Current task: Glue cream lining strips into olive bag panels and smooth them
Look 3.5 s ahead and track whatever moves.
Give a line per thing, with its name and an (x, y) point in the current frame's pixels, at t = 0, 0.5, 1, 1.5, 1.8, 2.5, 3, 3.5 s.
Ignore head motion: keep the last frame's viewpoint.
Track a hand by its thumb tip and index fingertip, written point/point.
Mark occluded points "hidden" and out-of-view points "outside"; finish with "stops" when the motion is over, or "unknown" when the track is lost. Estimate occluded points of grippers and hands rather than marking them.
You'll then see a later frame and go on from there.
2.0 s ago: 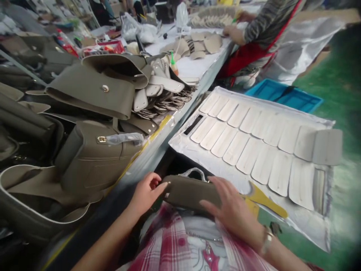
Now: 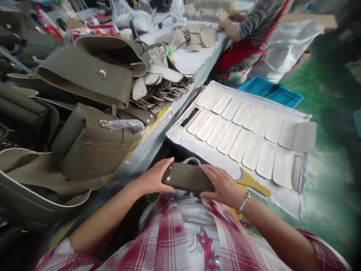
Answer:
olive bag with studded base: (191, 178) (197, 176) (192, 173) (191, 174) (192, 175) (188, 178) (192, 176) (198, 171)
left hand: (172, 191)/(173, 159) (172, 183)/(171, 160) (168, 169)/(171, 160) (166, 168)/(171, 160) (168, 169)/(173, 162) (179, 193)/(183, 163) (180, 189)/(182, 161) (179, 186)/(168, 152)
right hand: (202, 193)/(202, 168) (177, 187)/(176, 162) (173, 184)/(174, 162) (166, 181)/(168, 160) (173, 188)/(173, 162) (193, 193)/(194, 164) (198, 188)/(201, 166) (174, 171)/(179, 164)

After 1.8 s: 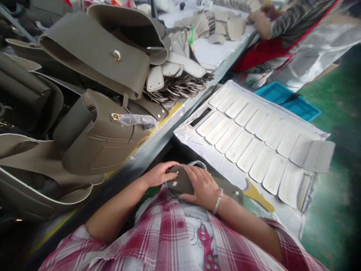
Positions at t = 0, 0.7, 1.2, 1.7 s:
olive bag with studded base: (204, 187) (198, 187) (203, 186) (211, 182)
left hand: (178, 176)/(183, 168) (187, 203)/(195, 171) (188, 198)/(194, 168) (187, 195)/(180, 156)
right hand: (181, 196)/(184, 168) (202, 204)/(206, 173) (207, 200)/(213, 176) (183, 177)/(189, 170)

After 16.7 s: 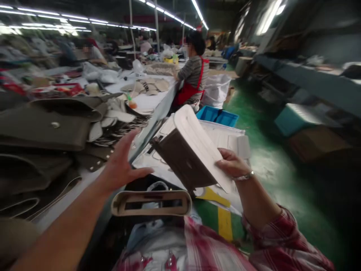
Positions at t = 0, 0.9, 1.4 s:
cream lining strip: (206, 147) (158, 184) (151, 201)
olive inner pocket panel: (183, 160) (150, 207) (149, 216)
left hand: (146, 170)/(133, 136) (135, 193)/(134, 190) (125, 218)/(130, 199)
right hand: (215, 165)/(212, 161) (169, 195)/(170, 185) (165, 202)/(170, 199)

